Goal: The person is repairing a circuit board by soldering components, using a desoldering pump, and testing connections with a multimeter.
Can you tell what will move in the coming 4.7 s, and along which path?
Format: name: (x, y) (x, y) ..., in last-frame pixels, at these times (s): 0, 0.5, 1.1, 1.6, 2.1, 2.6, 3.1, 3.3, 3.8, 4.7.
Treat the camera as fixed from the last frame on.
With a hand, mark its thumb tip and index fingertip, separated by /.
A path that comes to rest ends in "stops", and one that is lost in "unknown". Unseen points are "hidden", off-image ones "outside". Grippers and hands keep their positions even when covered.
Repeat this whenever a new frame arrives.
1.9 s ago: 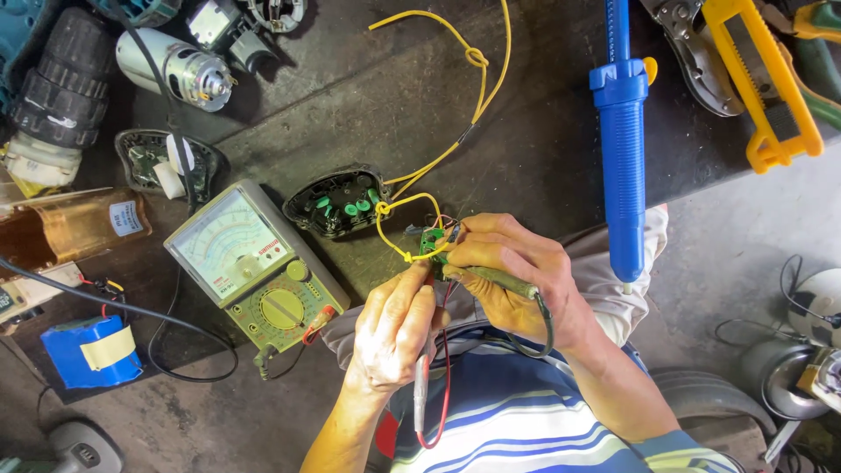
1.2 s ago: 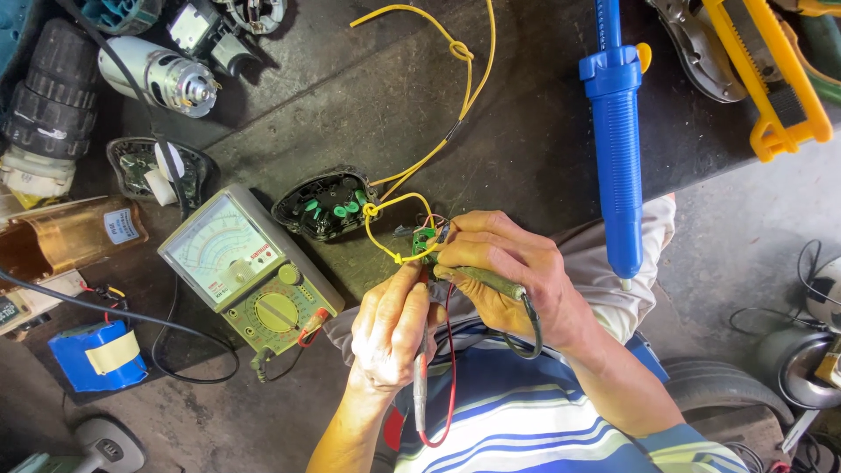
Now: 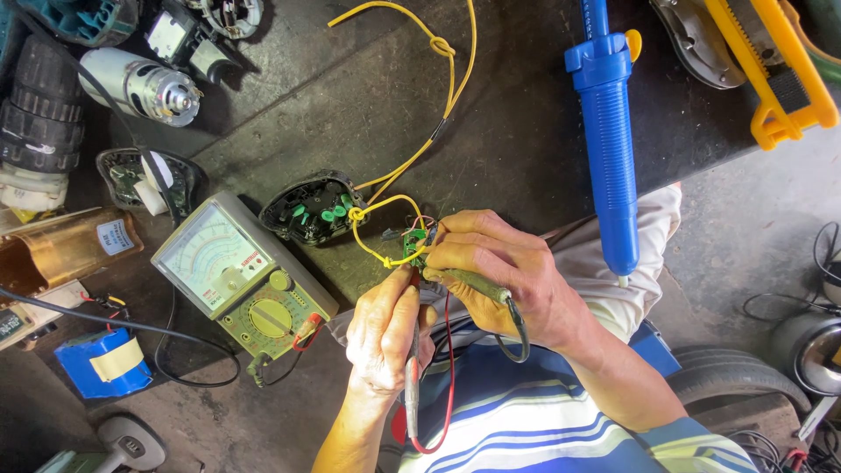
red test probe: (413, 357) (418, 357) (420, 358) (419, 357) (423, 357) (426, 354) (425, 355) (426, 356) (415, 356) (364, 344)
dark test probe with black lead: (472, 280) (472, 279) (473, 279) (471, 278) (471, 278) (471, 276) (471, 277) (471, 277) (473, 269) (467, 216)
left hand: (429, 311)/(411, 292) (432, 309)/(414, 292) (436, 309)/(415, 291) (435, 310)/(415, 291) (435, 308)/(418, 291) (437, 306)/(419, 287) (435, 309)/(419, 288) (438, 310)/(419, 288) (430, 315)/(410, 289) (384, 312)/(373, 285)
right hand: (441, 276)/(432, 262) (443, 277)/(432, 259) (443, 277)/(432, 261) (437, 273)/(430, 260) (443, 273)/(431, 258) (444, 275)/(431, 256) (443, 275)/(431, 256) (443, 274)/(431, 254) (439, 269)/(431, 256) (413, 241)/(432, 232)

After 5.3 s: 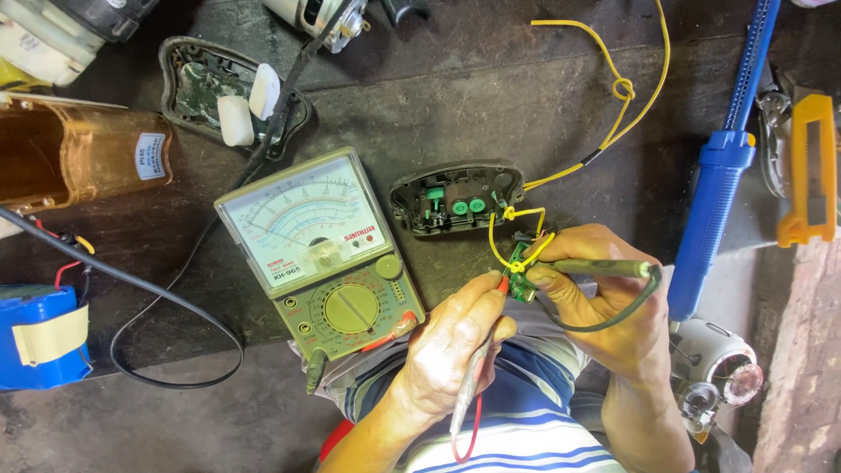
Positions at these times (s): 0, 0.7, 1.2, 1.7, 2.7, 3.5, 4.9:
red test probe: (478, 356) (478, 355) (479, 354) (477, 351) (499, 370) (503, 366) (550, 365)
dark test probe with black lead: (597, 267) (599, 250) (601, 245) (593, 243) (568, 241) (563, 239) (647, 302)
small green circuit board: (524, 275) (524, 275) (525, 273) (524, 274) (538, 278) (536, 276) (564, 261)
left hand: (507, 325)/(500, 293) (505, 323)/(500, 292) (507, 324)/(500, 291) (504, 323)/(498, 293) (526, 322)/(524, 300) (531, 319)/(528, 302) (559, 319)/(557, 296)
right hand: (535, 272)/(545, 256) (540, 256)/(542, 257) (539, 254)/(543, 253) (538, 254)/(543, 251) (538, 257)/(543, 245) (536, 256)/(543, 241) (607, 290)/(592, 275)

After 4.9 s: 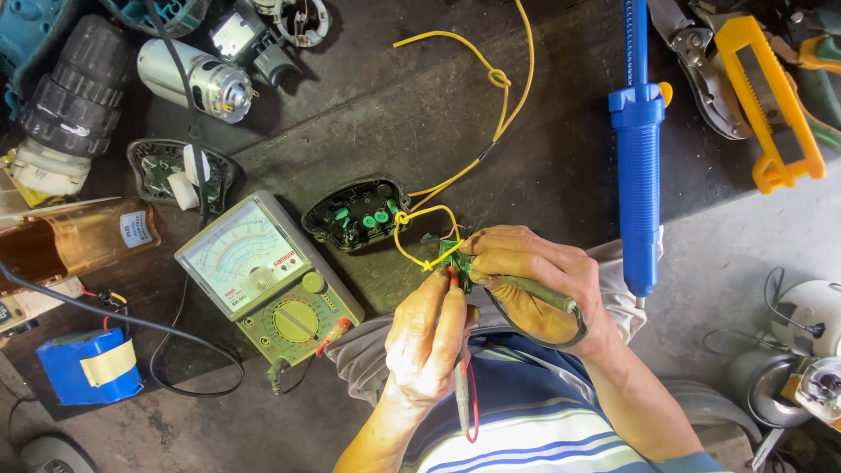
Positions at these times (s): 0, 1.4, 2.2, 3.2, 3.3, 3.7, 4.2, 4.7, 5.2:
red test probe: (459, 357) (464, 358) (416, 354) (396, 336) (396, 335) (396, 336) (448, 381) (505, 329) hidden
dark test probe with black lead: (530, 288) (528, 286) (549, 255) (496, 210) (494, 207) (476, 199) (581, 377) (525, 344) (544, 248)
left hand: (471, 313)/(460, 291) (474, 311)/(459, 288) (440, 317)/(431, 290) (419, 310)/(416, 277) (418, 311)/(416, 278) (418, 309)/(416, 277) (467, 424)/(481, 384) (367, 388)/(281, 395) (365, 324)/(262, 332)
right hand: (487, 281)/(475, 268) (488, 281)/(476, 268) (484, 259)/(491, 244) (454, 236)/(463, 224) (455, 235)/(462, 224) (446, 237)/(452, 220) (545, 384)/(538, 361) (502, 345)/(495, 326) (539, 256)/(562, 206)

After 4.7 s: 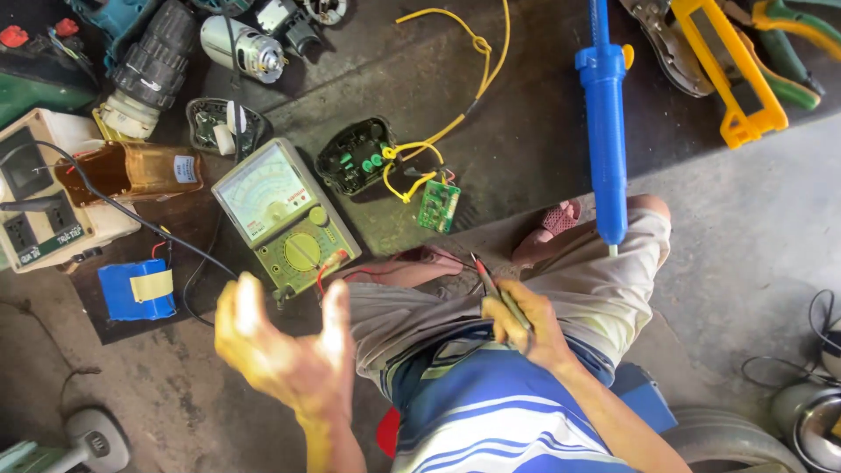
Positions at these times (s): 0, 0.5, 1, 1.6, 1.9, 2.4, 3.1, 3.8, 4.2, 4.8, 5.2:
analog multimeter: (285, 218) (278, 211) (505, 253) hidden hidden hidden hidden hidden hidden hidden hidden
dark test probe with black lead: (511, 306) (541, 227) hidden hidden hidden hidden hidden hidden hidden hidden hidden
small green circuit board: (438, 206) (438, 206) (438, 206) (438, 206) (438, 206) (409, 211) (402, 208) (379, 185) (384, 201) (406, 221) (410, 225)
left hand: (344, 286)/(272, 276) (355, 254)/(267, 243) (513, 289)/(477, 244) (485, 277)/(470, 257) (418, 239)/(366, 217) (402, 232)/(373, 214) (396, 234)/(368, 208) (354, 203)/(368, 209) (359, 216)/(361, 237) (385, 241)/(378, 255) (382, 240)/(377, 199)
right hand: (488, 304)/(484, 290) (537, 236)/(557, 185) (552, 191)/(558, 178) (572, 201)/(566, 197) (545, 259)/(544, 242) (495, 296)/(486, 293) (505, 325)/(498, 323) (408, 258)/(402, 224) (422, 258)/(413, 248) (413, 268)/(433, 207) (412, 255)/(415, 215)

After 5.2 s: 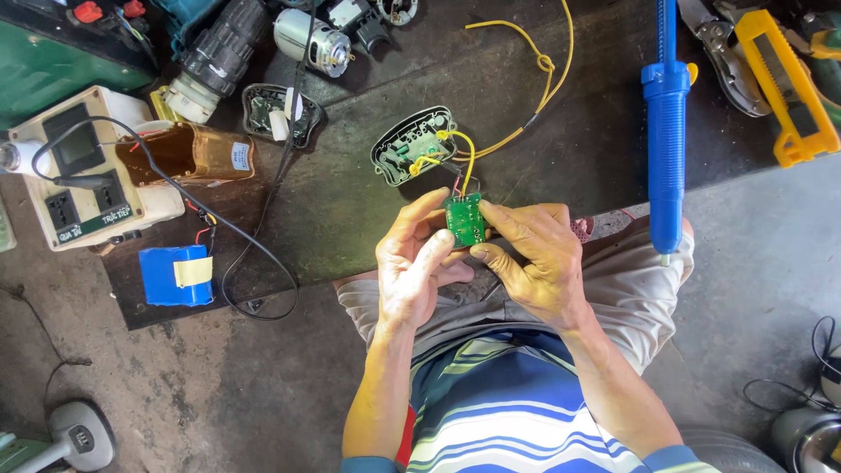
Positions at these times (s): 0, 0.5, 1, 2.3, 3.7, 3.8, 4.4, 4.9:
small green circuit board: (465, 219) (467, 218) (458, 209) (474, 193) stops
blue battery pack: (176, 276) (176, 276) (176, 276) (176, 276) (176, 276) (176, 276) (178, 272) (183, 295)
black power cord: (251, 240) (251, 240) (251, 240) (251, 240) (159, 431) (170, 394) (198, 326) (198, 326)
left hand: (444, 232)/(439, 191) (451, 237)/(444, 195) (454, 232)/(464, 224) (391, 287)/(368, 266) (163, 368)/(169, 360) (195, 355)/(197, 347) (203, 282)/(123, 287) (210, 305)/(134, 302)
right hand: (474, 248)/(483, 207) (471, 246)/(485, 203) (483, 227)/(498, 197) (514, 230)/(537, 201) (517, 229)/(539, 207) (522, 230)/(541, 212) (393, 353)/(382, 344) (450, 335)/(443, 328)

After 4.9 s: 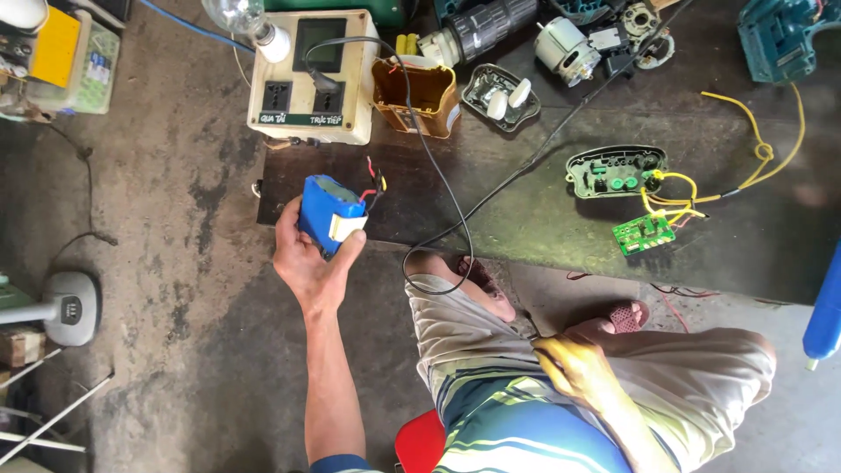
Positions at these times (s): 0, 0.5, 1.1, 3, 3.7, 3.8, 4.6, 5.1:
blue battery pack: (332, 215) (515, 182) (450, 158) (443, 149) (443, 149) (446, 150) (454, 150) (494, 146)
left hand: (362, 233)/(304, 202) (534, 224)/(489, 166) (492, 170)/(435, 152) unknown
right hand: (529, 358)/(524, 349) (543, 356)/(539, 347) (555, 355)/(552, 346) (570, 363)/(569, 357) (613, 353)/(614, 346) (651, 339)/(654, 336) (765, 229)/(785, 226) (763, 226)/(779, 223)

